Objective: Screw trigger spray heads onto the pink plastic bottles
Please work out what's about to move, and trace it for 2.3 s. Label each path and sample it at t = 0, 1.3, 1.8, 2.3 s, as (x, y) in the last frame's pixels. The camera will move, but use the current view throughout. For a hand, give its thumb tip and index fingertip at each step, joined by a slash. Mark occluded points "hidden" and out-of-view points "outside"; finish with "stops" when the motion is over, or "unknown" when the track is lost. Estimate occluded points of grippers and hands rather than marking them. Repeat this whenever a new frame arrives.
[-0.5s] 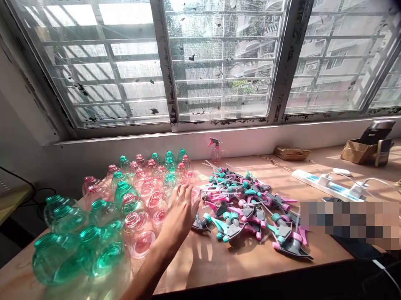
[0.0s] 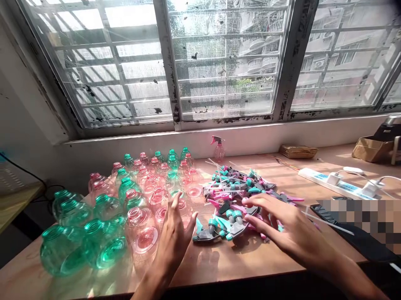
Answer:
clear pink plastic bottle: (182, 212) (214, 241) (212, 241) (197, 232)
left hand: (193, 214)/(182, 193) (218, 255)/(208, 215) (218, 256)/(204, 217) (204, 245)/(187, 219)

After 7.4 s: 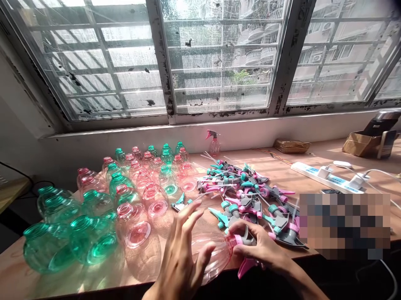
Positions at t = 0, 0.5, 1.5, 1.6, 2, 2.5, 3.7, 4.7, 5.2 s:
clear pink plastic bottle: (212, 254) (207, 246) (207, 241) (208, 240) (208, 242) (207, 242) (208, 236) stops
right hand: (232, 251)/(230, 236) (233, 237)/(234, 241) (235, 244)/(236, 238) (235, 244)/(236, 239) (234, 247)/(236, 239) (234, 246)/(236, 240) (235, 242)/(236, 236) stops

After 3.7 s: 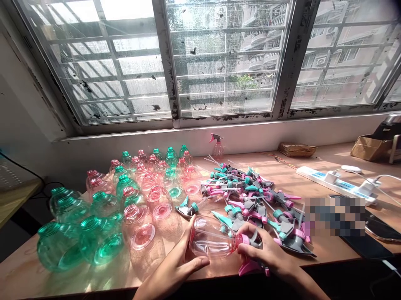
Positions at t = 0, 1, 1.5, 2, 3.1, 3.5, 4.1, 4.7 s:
left hand: (205, 259)/(196, 217) (205, 256)/(194, 214) (205, 258)/(193, 213) (206, 262)/(193, 213) (207, 267)/(194, 214) (204, 261)/(193, 215) (206, 270)/(194, 215) (206, 266)/(195, 215)

